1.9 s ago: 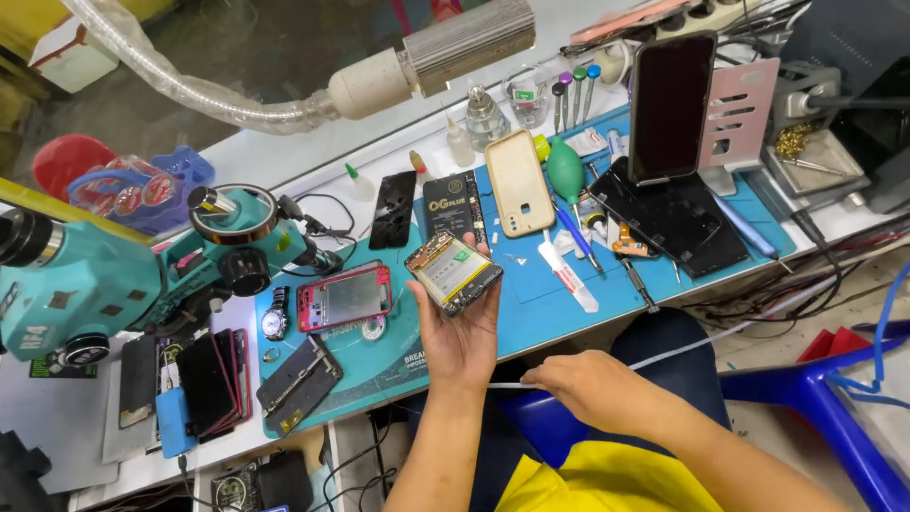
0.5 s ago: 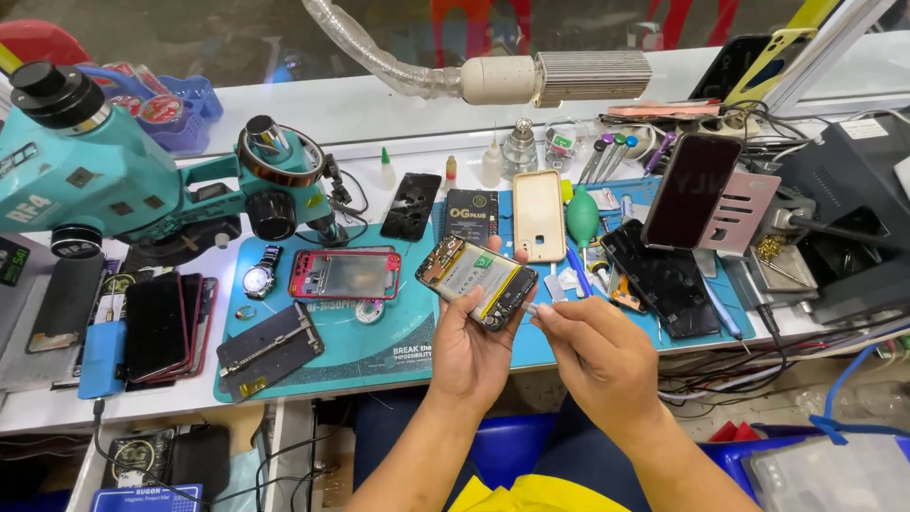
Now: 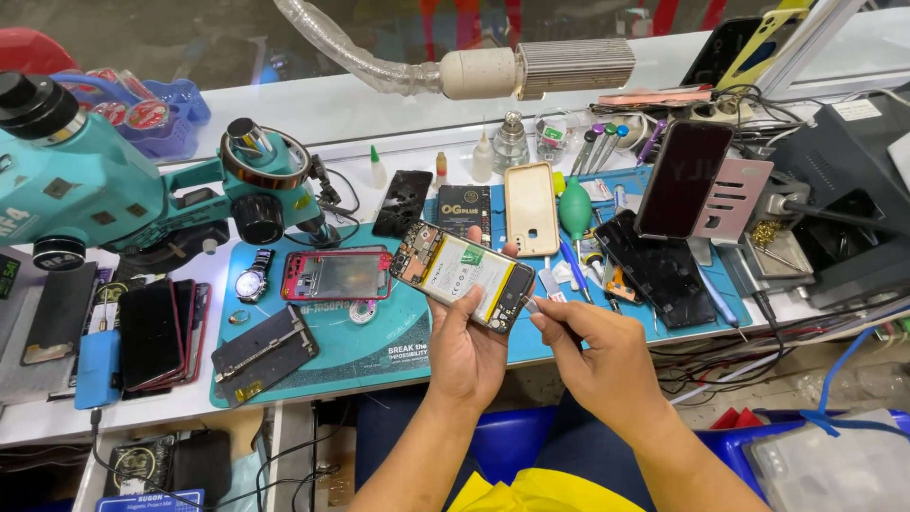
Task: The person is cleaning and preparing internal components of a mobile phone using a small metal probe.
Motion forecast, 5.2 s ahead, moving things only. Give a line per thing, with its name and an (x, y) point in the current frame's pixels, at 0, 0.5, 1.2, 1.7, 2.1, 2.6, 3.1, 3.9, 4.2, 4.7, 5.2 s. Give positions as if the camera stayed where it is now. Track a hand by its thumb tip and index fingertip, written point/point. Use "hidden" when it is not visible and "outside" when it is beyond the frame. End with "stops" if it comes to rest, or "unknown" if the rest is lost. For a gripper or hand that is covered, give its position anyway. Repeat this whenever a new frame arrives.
opened smartphone with exposed battery: (464, 276) (466, 274) (470, 273) (475, 276) (474, 285) (509, 276) stops
light grey charging cable: (533, 306) (538, 309) (539, 313) (544, 328) (558, 342) (567, 363) (574, 381) (582, 384) (583, 383) (584, 377) (588, 377)
left hand: (479, 288)/(435, 239) (484, 283)/(435, 237) (488, 283)/(442, 237) (509, 293)/(465, 247) (501, 300)/(457, 260) (473, 281)/(448, 255) (468, 276)/(465, 266) (479, 288)/(471, 266) stops
right hand: (539, 322)/(534, 307) (543, 324)/(538, 310) (544, 328)/(540, 315) (548, 335)/(541, 343) (519, 355)/(550, 296) (523, 325)/(516, 304) (522, 325)/(512, 304) (527, 326)/(515, 302) (527, 327)/(515, 302) (542, 297)/(516, 297) (551, 298)/(522, 292)

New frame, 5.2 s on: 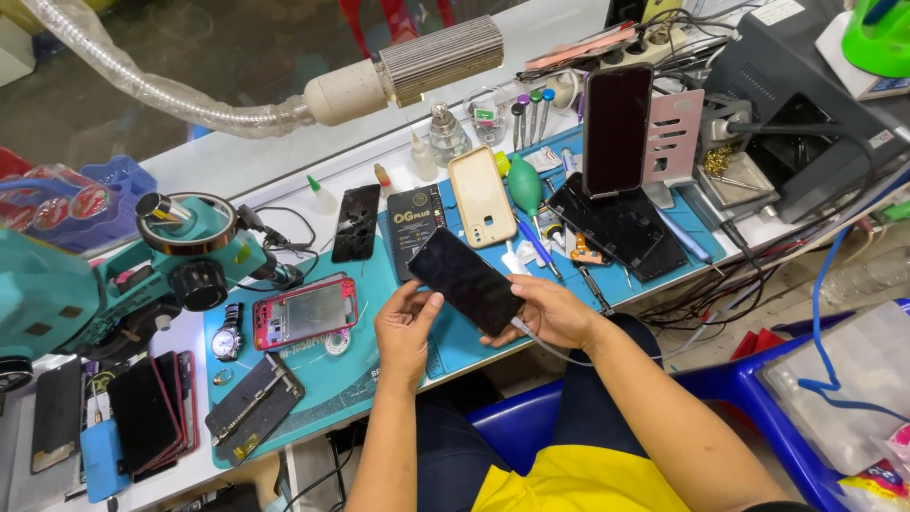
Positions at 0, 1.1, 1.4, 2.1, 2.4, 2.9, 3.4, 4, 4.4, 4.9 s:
opened smartphone with exposed battery: (466, 282) (465, 283) (464, 283) (464, 284) (464, 284) (465, 283) (465, 281) (466, 281) (433, 298) (400, 303)
light grey charging cable: (564, 357) (565, 356) (564, 357) (564, 357) (563, 357) (565, 358) (564, 356) (564, 357) (612, 328) (625, 354)
left hand: (440, 298)/(427, 277) (440, 300)/(426, 279) (439, 300)/(426, 279) (438, 299)/(425, 278) (438, 298)/(424, 278) (440, 297)/(426, 276) (440, 297)/(424, 278) (440, 296)/(427, 276) (466, 300)/(441, 273) (418, 303)/(396, 263)
right hand: (511, 287)/(481, 289) (511, 292)/(479, 292) (511, 292)/(480, 293) (510, 291)/(478, 290) (508, 290)/(478, 291) (508, 290)/(478, 290) (507, 293)/(479, 287) (507, 297)/(480, 288) (489, 330)/(471, 311) (486, 336)/(482, 321)

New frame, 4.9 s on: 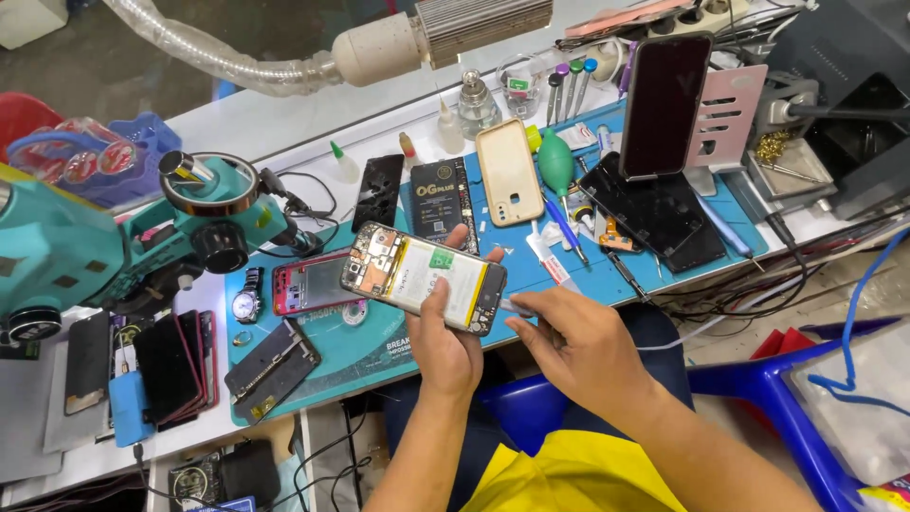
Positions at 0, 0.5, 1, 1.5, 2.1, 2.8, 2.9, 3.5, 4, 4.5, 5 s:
opened smartphone with exposed battery: (424, 279) (433, 278) (445, 283) (437, 274) (442, 280) (443, 279) (440, 279) stops
light grey charging cable: (657, 347) (654, 359) (657, 356) (643, 354) (573, 373) stops
left hand: (443, 280)/(421, 236) (465, 285)/(433, 237) (470, 290)/(448, 251) (486, 283)/(458, 246) (482, 288)/(468, 254) (462, 282)/(459, 256) (457, 281)/(456, 256) (456, 279)/(453, 253) (459, 280)/(456, 252) (436, 275)/(452, 252) (439, 275)/(451, 251)
right hand: (512, 319)/(509, 303) (514, 317)/(511, 308) (514, 326)/(510, 325) (512, 397)/(526, 390) (561, 277)/(559, 268) (584, 257)/(588, 250) (579, 255)/(584, 250) (569, 251)/(578, 241) (563, 259)/(572, 250) (557, 275)/(565, 282) (564, 274)/(568, 272)

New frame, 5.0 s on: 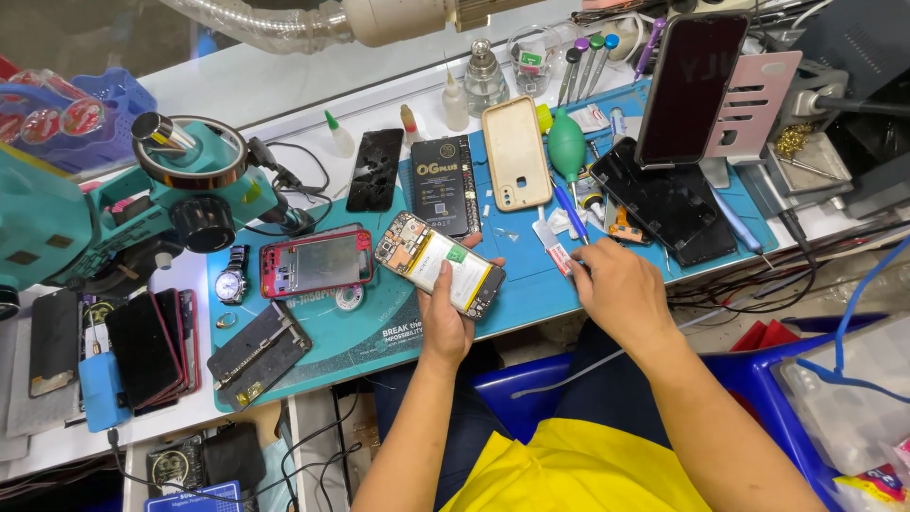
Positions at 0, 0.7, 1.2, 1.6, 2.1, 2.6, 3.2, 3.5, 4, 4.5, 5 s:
small metal screwdriver with red cap: hidden hidden hidden hidden hidden hidden hidden (540, 218) (540, 218) (558, 208) (578, 196)
white glue tube with red label: (559, 257) (559, 257) (559, 257) (559, 257) (559, 257) (559, 257) (557, 249) (593, 239) stops
left hand: (445, 260)/(457, 235) (448, 262)/(462, 242) (456, 263)/(472, 245) (453, 263)/(471, 248) (454, 262)/(474, 246) (439, 263)/(458, 245) stops
right hand: (573, 263)/(577, 261) (562, 277)/(559, 273) (546, 293)/(541, 287) (534, 297)/(527, 290) (541, 288)/(535, 285) (584, 247)/(596, 249) (562, 264)/(568, 262) (622, 216)/(626, 212) (555, 243)/(559, 242) (556, 228)/(560, 206) (592, 207)/(610, 176)

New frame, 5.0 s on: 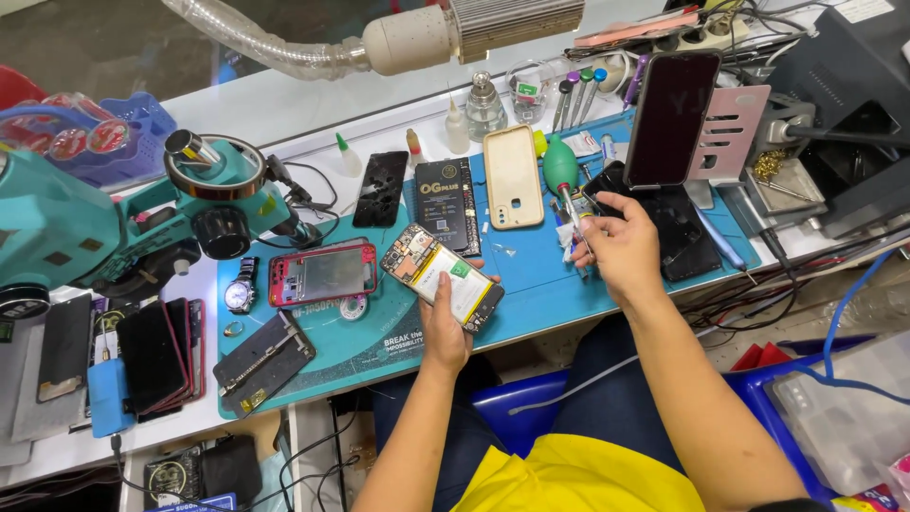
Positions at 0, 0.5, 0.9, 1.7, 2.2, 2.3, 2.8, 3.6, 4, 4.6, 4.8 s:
opened smartphone with exposed battery: (442, 277) (443, 274) (433, 269) (427, 275) (431, 273) (430, 274) (428, 275) (435, 271) (459, 265) (463, 259) (451, 256)
small metal screwdriver with red cap: (572, 215) (572, 228) (564, 252) (518, 286) (516, 285) (516, 288) (515, 285) (527, 277) (544, 256) (533, 259) (527, 276)
left hand: (441, 273)/(455, 257) (443, 269)/(458, 255) (445, 262)/(459, 254) (415, 267)/(458, 260) (417, 268)/(462, 262) (415, 269)/(458, 263) (420, 268)/(451, 257) (438, 266)/(417, 248) (457, 260)/(407, 242) (476, 265)/(477, 267) (466, 263)/(468, 266)
right hand: (585, 225)/(602, 196) (572, 250)/(623, 203) (555, 245)/(540, 248) (508, 286)/(511, 263) (498, 285)/(513, 275) (491, 289)/(516, 284) (502, 286)/(520, 277) (520, 278)/(534, 275) (542, 255)/(562, 253) (531, 257)/(549, 254) (527, 275)/(539, 273)

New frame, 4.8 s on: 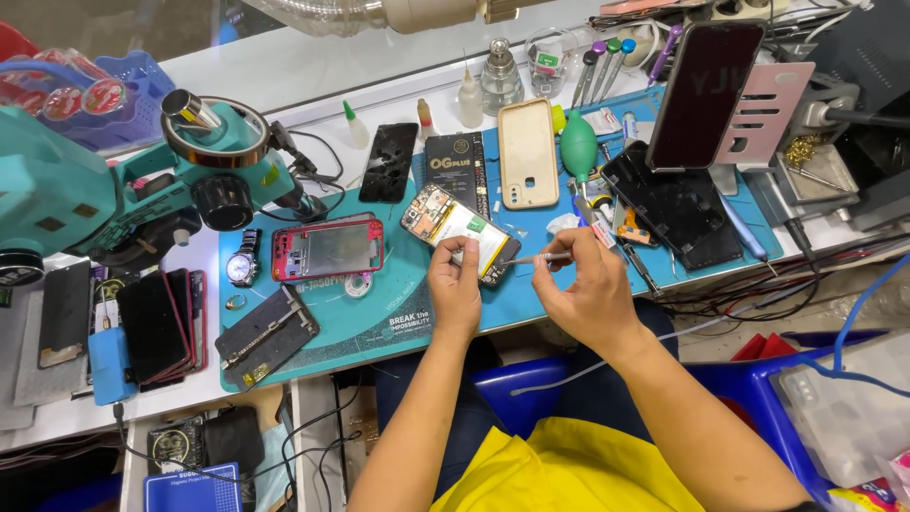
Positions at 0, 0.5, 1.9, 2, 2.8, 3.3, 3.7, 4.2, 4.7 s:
opened smartphone with exposed battery: (461, 235) (458, 235) (451, 234) (452, 234) (470, 234) (478, 238) (478, 238) (505, 231) (506, 231)
small metal screwdriver with red cap: (540, 259) (537, 262) (531, 258) (536, 256) (547, 241) (545, 245) (574, 233) (569, 261) (573, 256)
left hand: (475, 243)/(477, 246) (472, 243)/(473, 246) (471, 246)/(472, 248) (473, 246)/(475, 248) (491, 247)/(493, 250) (491, 247)/(497, 249) (493, 249)/(498, 253) (404, 244)/(402, 248) (345, 232)/(348, 231)
right hand: (540, 258)/(553, 256) (537, 261)/(545, 258) (523, 261)/(533, 252) (530, 257)/(539, 253) (545, 238)/(567, 236) (545, 242)/(564, 241) (551, 228)/(568, 201) (539, 246)/(538, 220) (539, 243)/(539, 211)

